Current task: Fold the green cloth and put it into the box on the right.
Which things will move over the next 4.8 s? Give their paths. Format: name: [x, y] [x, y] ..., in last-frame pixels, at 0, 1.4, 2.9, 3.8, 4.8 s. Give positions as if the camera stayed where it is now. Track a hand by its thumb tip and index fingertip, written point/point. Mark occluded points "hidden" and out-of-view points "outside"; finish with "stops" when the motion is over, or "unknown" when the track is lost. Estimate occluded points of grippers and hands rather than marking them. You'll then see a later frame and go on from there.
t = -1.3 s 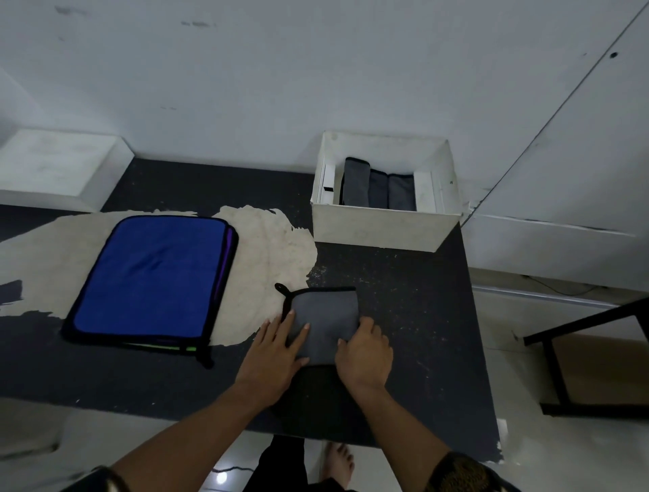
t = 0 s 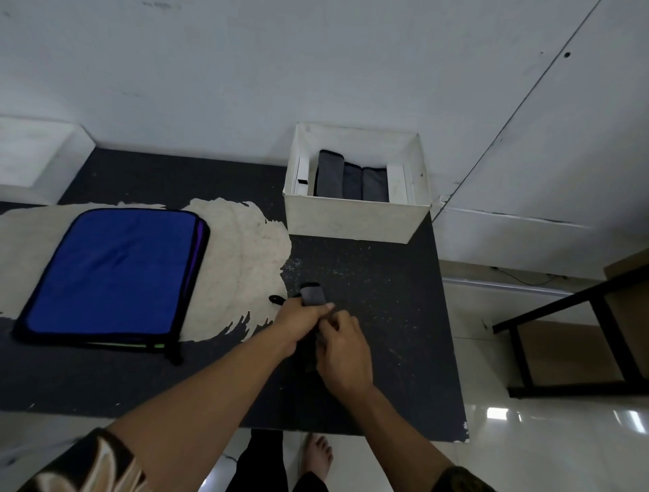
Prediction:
folded grey cloth with black trim: [312, 309] [309, 326] [299, 329] [368, 180] [396, 172]
left hand: [333, 302]/[324, 305] [299, 308]/[292, 317] [289, 332]/[287, 315] [358, 172]/[363, 160] [386, 183]/[392, 188]
right hand: [322, 339]/[318, 324] [312, 359]/[311, 353] [288, 331]/[301, 327] [379, 160]/[382, 168] [398, 191]/[397, 179]

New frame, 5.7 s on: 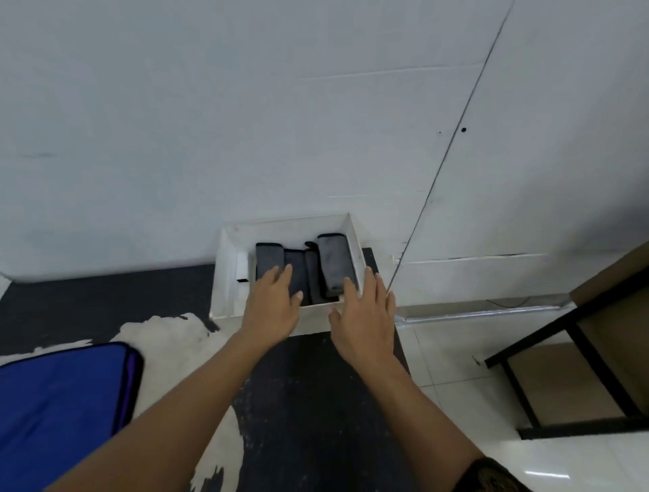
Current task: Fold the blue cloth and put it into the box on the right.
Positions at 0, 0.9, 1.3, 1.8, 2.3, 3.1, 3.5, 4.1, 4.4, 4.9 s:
blue cloth with grey back: [56, 411] [56, 411] [56, 411] [59, 429] [47, 421] [40, 425] [7, 423] [30, 422] [26, 422] [8, 426]
left hand: [300, 291]/[285, 263] outside outside outside outside outside outside outside outside outside
right hand: [331, 307]/[347, 279] outside/[71, 465] outside outside outside/[35, 485] [41, 486]/[53, 484] outside [67, 476]/[75, 463] [74, 468]/[71, 480] [38, 462]/[21, 453]

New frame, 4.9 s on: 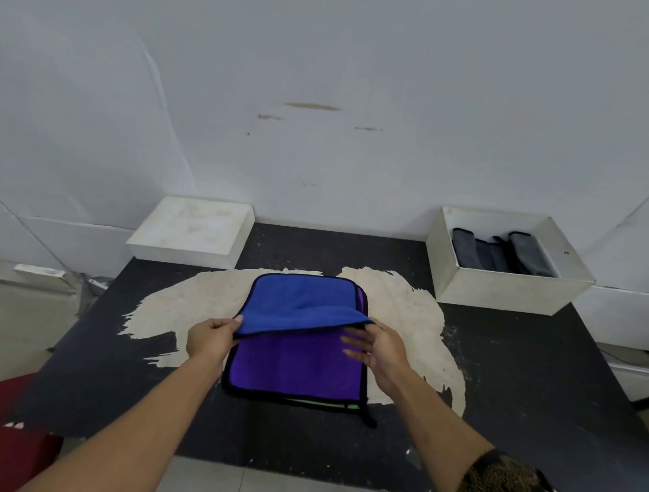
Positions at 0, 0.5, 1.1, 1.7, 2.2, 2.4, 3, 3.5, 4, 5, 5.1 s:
blue cloth with grey back: [303, 308] [310, 320] [307, 319] [418, 316] [494, 335] [462, 383] [468, 400] [472, 399] [472, 396] [469, 383] [470, 382]
left hand: [240, 320]/[238, 325] [254, 324]/[252, 330] [239, 322]/[257, 307] [354, 296]/[372, 277] [425, 336]/[432, 304] [418, 404]/[400, 384] [411, 442]/[399, 413] [436, 458]/[429, 411] outside/[421, 466] [413, 427]/[417, 424] [410, 398]/[413, 394]
right hand: [366, 327]/[354, 318] [369, 322]/[370, 341] [369, 330]/[357, 310] [501, 324]/[490, 304] [582, 372]/[577, 343] [525, 424]/[526, 399] [555, 462]/[547, 436] [511, 452]/[508, 411] [519, 484]/[508, 453] [535, 439]/[532, 430] [531, 413]/[528, 404]

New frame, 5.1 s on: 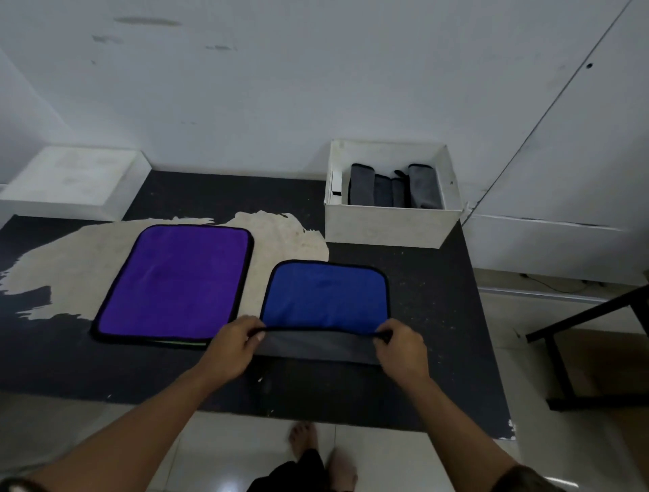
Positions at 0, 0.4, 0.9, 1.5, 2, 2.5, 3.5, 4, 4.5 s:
blue cloth with grey back: [326, 314] [326, 298] [328, 295] [326, 294] [326, 294] [326, 294] [317, 271] [308, 287] [303, 286]
left hand: [260, 333]/[266, 329] [277, 269]/[276, 274] [275, 265]/[280, 259] [297, 283]/[289, 242] [299, 309]/[287, 276] [286, 306]/[298, 272] [325, 271]/[326, 274] [285, 279]/[289, 258] [287, 289]/[274, 247]
right hand: [377, 339]/[377, 331] [384, 278]/[387, 276] [385, 272]/[387, 274] [348, 286]/[370, 259] [337, 304]/[359, 279] [364, 301]/[389, 288] [321, 299]/[321, 277] [332, 307]/[335, 294] [325, 311]/[322, 297]

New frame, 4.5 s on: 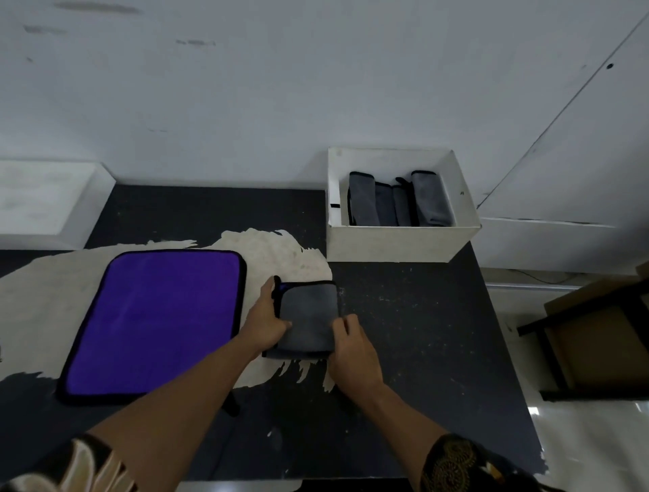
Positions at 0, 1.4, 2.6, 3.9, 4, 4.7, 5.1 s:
blue cloth with grey back: [307, 318] [300, 313] [325, 327] [309, 324] [309, 324] stops
left hand: [290, 323]/[271, 275] [300, 340]/[297, 297] [302, 332]/[295, 308] [295, 308]/[304, 301] [295, 311]/[301, 307] [281, 311]/[282, 315] [281, 306]/[279, 297]
right hand: [336, 346]/[331, 330] [298, 328]/[308, 293] [347, 327]/[358, 322] [327, 363]/[325, 346] [326, 370]/[325, 344] [314, 366]/[304, 344] [303, 343]/[312, 351]

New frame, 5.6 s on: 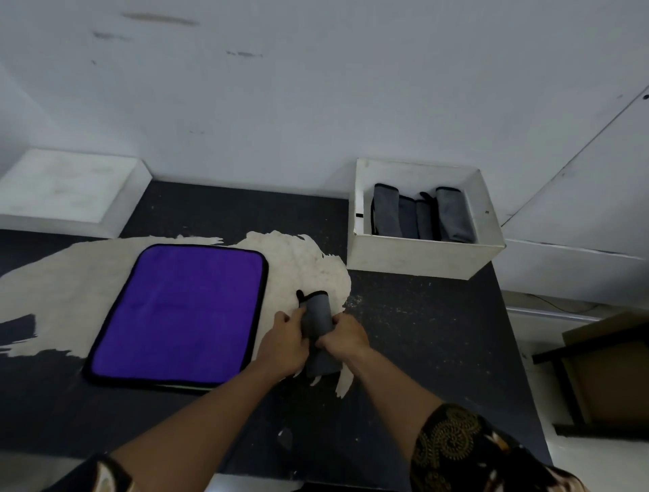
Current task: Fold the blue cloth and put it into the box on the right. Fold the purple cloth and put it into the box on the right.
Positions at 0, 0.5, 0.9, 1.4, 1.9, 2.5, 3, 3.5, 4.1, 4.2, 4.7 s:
blue cloth with grey back: [318, 329] [353, 294] [427, 262] [446, 213] [370, 207] [367, 207] [372, 204] stops
left hand: [307, 335]/[305, 305] [340, 278]/[344, 268] [420, 260]/[418, 234] [425, 222]/[418, 202] [339, 210]/[335, 192] [333, 220]/[326, 204] [362, 218]/[343, 198] [282, 272]/[268, 239] [163, 387]/[177, 355] [164, 383]/[176, 356] [180, 381]/[173, 363]
right hand: [317, 343]/[327, 327] [347, 288]/[347, 284] [427, 251]/[428, 248] [450, 204]/[459, 194] [373, 195]/[377, 194] [378, 191]/[386, 186] [384, 207]/[391, 195] [309, 274]/[327, 243] [217, 385]/[224, 366] [216, 381]/[224, 365] [221, 392]/[225, 385]

